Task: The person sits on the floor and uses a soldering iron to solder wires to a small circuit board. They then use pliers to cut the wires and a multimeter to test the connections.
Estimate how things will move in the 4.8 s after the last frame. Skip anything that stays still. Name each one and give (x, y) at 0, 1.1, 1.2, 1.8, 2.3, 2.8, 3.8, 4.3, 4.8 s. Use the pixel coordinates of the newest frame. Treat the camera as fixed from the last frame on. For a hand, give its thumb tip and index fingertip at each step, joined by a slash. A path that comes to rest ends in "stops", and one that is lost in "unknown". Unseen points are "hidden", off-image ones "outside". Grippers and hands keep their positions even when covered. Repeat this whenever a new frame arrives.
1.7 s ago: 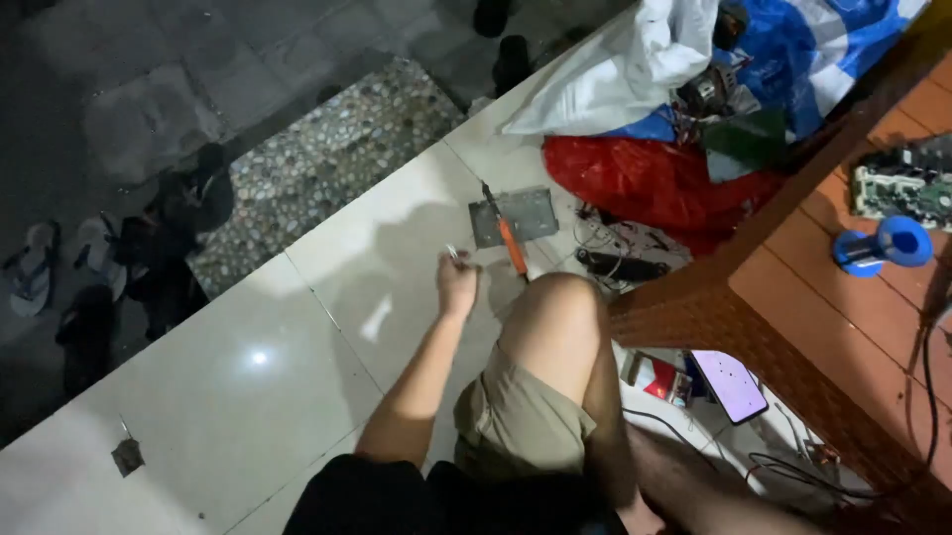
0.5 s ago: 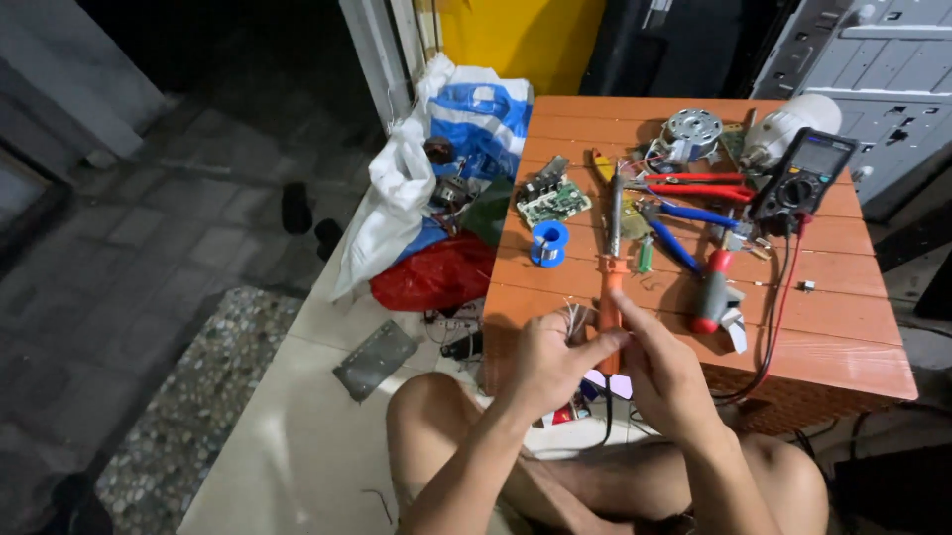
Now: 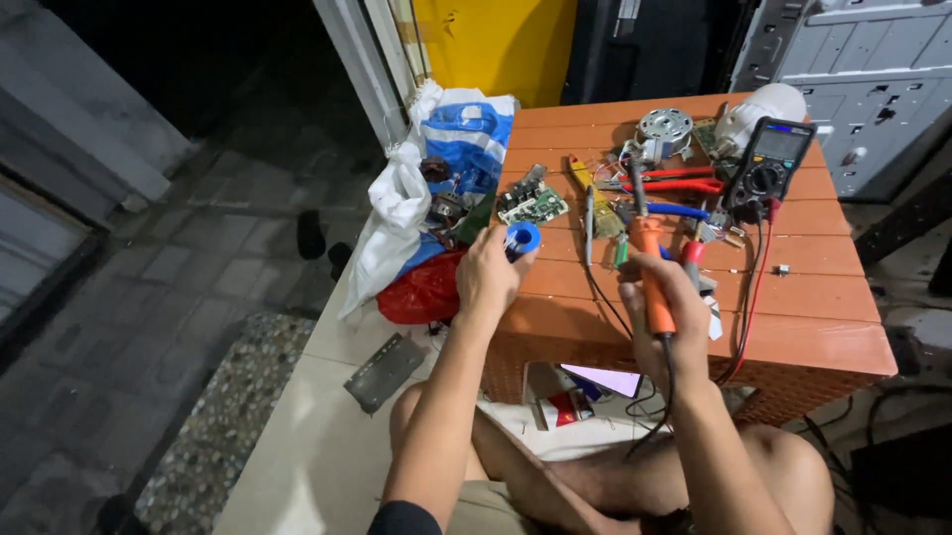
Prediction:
orange soldering iron: (647, 241) (586, 214) (619, 186) (701, 164) (672, 180) (695, 209) (676, 214) stops
blue solder spool: (521, 241) (547, 244) (548, 240) (552, 229) stops
bunch of short white wires: (515, 247) (537, 242) (535, 237) (532, 227) (551, 233) stops
left hand: (537, 255)/(513, 234) (546, 262)/(542, 244) (544, 256)/(543, 220) (550, 240)/(538, 193) (548, 241)/(561, 251) (569, 240)/(559, 265) (567, 234)/(556, 261) (567, 235)/(570, 247) (566, 238)/(569, 251)
right hand: (628, 282)/(629, 257) (577, 240)/(572, 230) (606, 223)/(602, 209) (730, 168)/(712, 162) (713, 178)/(691, 182) (726, 198)/(723, 208) (701, 201)/(699, 212) (697, 200)/(691, 212) (695, 199)/(683, 207)

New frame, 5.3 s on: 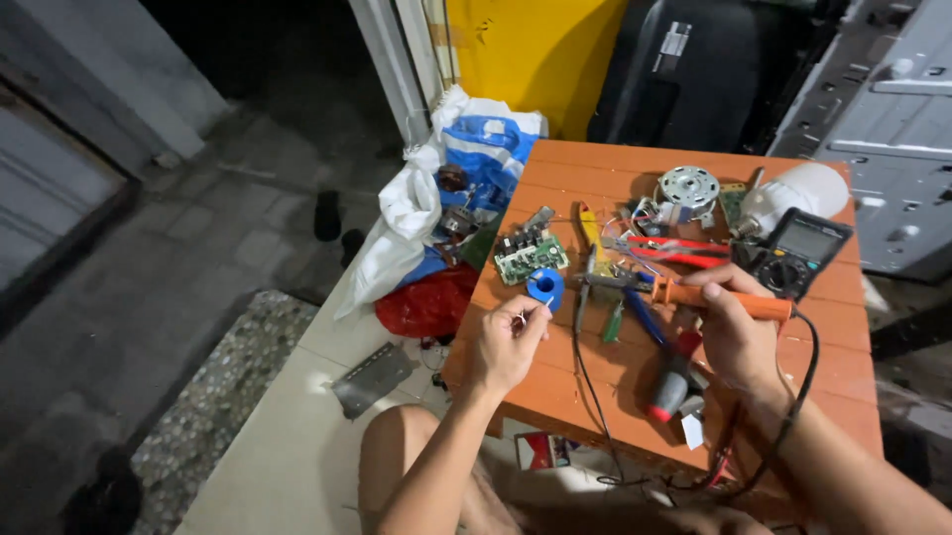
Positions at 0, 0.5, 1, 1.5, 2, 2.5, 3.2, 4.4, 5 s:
orange soldering iron: (678, 293) (681, 271) (684, 271) (690, 269) (692, 275) (687, 279) stops
blue solder spool: (544, 288) (556, 270) (563, 262) stops
bunch of short white wires: (525, 317) (535, 280) (553, 307) (554, 291) (566, 286) stops
left hand: (547, 308)/(548, 325) (548, 288)/(532, 308) (562, 305)/(559, 311) (568, 287)/(562, 309) (578, 286)/(570, 301) stops
right hand: (705, 283)/(689, 286) (712, 268)/(697, 278) (714, 263)/(697, 271) (721, 262)/(711, 276) (723, 265)/(707, 274) (717, 271)/(709, 282) (706, 274)/(694, 276) (703, 272)/(687, 274) (706, 271)/(688, 271)

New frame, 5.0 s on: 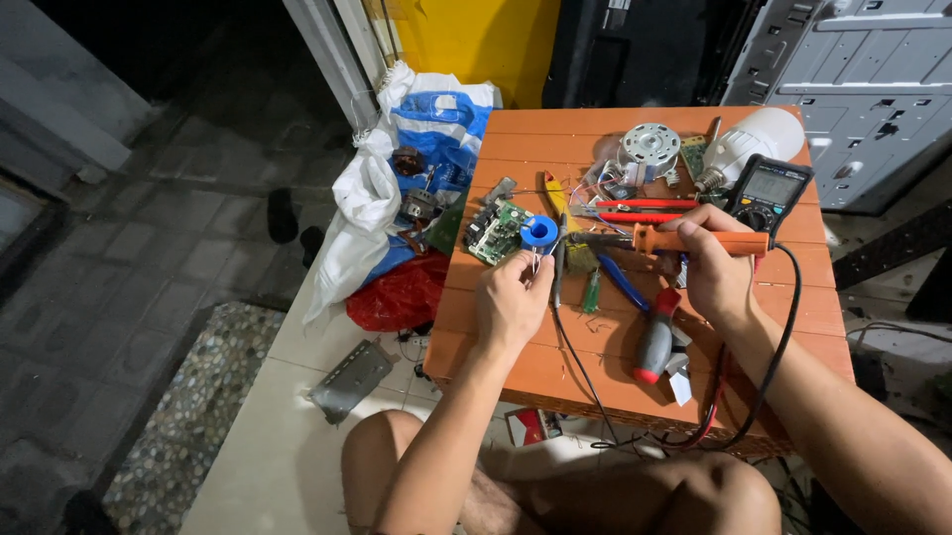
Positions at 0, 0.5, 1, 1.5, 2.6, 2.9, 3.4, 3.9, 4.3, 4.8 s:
orange soldering iron: (656, 239) (668, 232) (666, 234) (661, 223) (608, 239) (612, 237) (618, 232) (613, 241) (631, 226) (643, 219)
bunch of short white wires: (537, 260) (540, 264) (545, 264) (548, 264) (564, 278) (561, 278) (546, 281) (548, 284) (538, 269) (515, 261)
left hand: (547, 260)/(541, 278) (553, 268)/(544, 259) (543, 262)/(540, 269) (553, 263)/(548, 272) (572, 279)/(569, 280) (577, 278)/(571, 276) (570, 276)/(568, 278) (569, 278)/(568, 282) (552, 263)/(549, 271) (533, 255)/(530, 265)
right hand: (681, 230)/(663, 231) (693, 223)/(673, 223) (692, 227)/(672, 223) (689, 225)/(665, 210) (598, 265)/(603, 243) (600, 264)/(605, 241) (608, 260)/(605, 244) (599, 274)/(599, 257) (620, 257)/(622, 235) (638, 249)/(640, 221)

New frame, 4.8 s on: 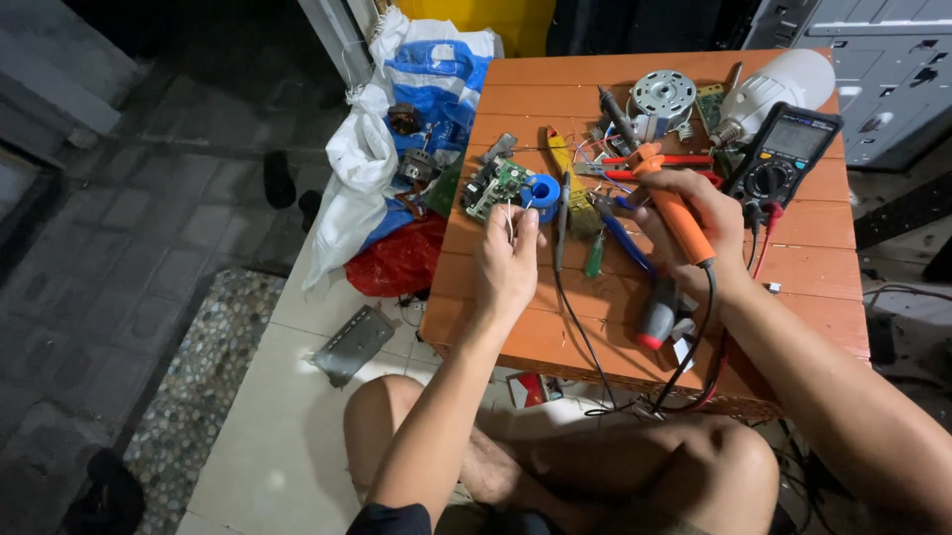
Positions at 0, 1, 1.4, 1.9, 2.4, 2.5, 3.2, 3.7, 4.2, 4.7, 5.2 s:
orange soldering iron: (653, 172) (678, 197) (666, 203) (662, 205) (663, 205) (664, 205) (664, 205) (663, 207) (669, 203) (627, 186) (616, 205)
bunch of short white wires: (515, 221) (526, 220) (529, 220) (527, 220) (526, 218) (526, 218) (525, 218) (527, 219) (525, 222) (546, 238) (551, 246)
left hand: (533, 215)/(531, 226) (546, 221)/(532, 221) (548, 221)/(536, 222) (545, 222)/(535, 222) (544, 222)/(535, 221) (544, 222)/(534, 219) (544, 220)/(533, 215) (544, 221)/(534, 217) (541, 220)/(529, 214) (571, 231)/(556, 225) (576, 238)/(566, 232)
right hand: (646, 206)/(650, 175) (710, 181)/(710, 200) (692, 185)/(684, 201) (686, 192)/(672, 197) (688, 193)/(669, 193) (688, 194)/(669, 193) (687, 196)/(669, 193) (682, 198)/(665, 196) (690, 194)/(671, 193) (607, 224)/(607, 195) (612, 230)/(604, 218)

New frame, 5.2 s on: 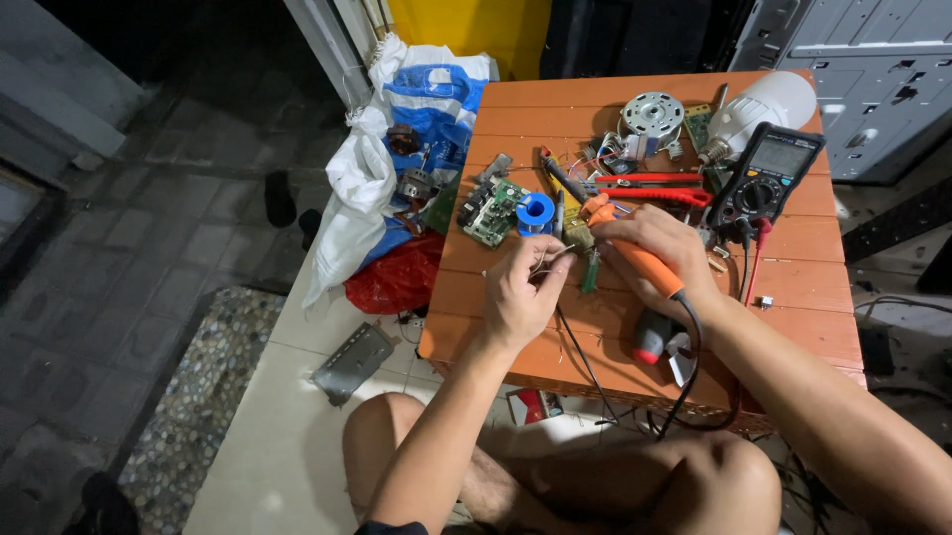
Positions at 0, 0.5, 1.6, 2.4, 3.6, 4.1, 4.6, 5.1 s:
orange soldering iron: (607, 223) (653, 210) (650, 226) (647, 227) (649, 226) (656, 215) stops
bunch of short white wires: (546, 263) (519, 246) (521, 245) (522, 245) (521, 246) (531, 236) (541, 232) (540, 238)
left hand: (569, 255)/(560, 249) (536, 242)/(527, 242) (538, 240)/(530, 243) (536, 241)/(528, 243) (536, 243)/(528, 243) (537, 242)/(533, 243) (543, 239)/(540, 239) (542, 244)/(543, 254)
right hand: (603, 247)/(596, 236) (678, 212)/(668, 207) (679, 210)/(666, 225) (676, 211)/(661, 224) (675, 210)/(665, 227) (680, 207)/(658, 209) stops

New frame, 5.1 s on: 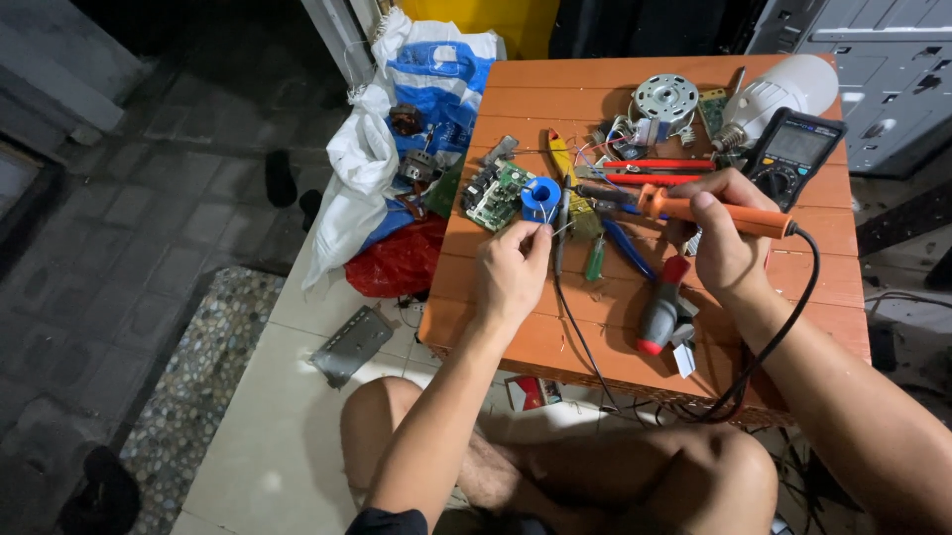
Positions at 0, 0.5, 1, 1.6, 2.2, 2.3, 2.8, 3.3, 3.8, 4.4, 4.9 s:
orange soldering iron: (665, 205) (656, 216) (650, 218) (649, 218) (646, 217) (646, 217) (649, 216) (661, 206) (656, 213) (645, 219) (644, 218)
right hand: (692, 199)/(670, 197) (680, 210)/(659, 208) (676, 210)/(655, 210) (674, 207)/(651, 208) (672, 209)/(649, 211) (675, 209)/(652, 210) (672, 206)/(650, 207) (691, 199)/(678, 206) (687, 200)/(672, 211) (672, 208)/(651, 210) (669, 209)/(648, 211)

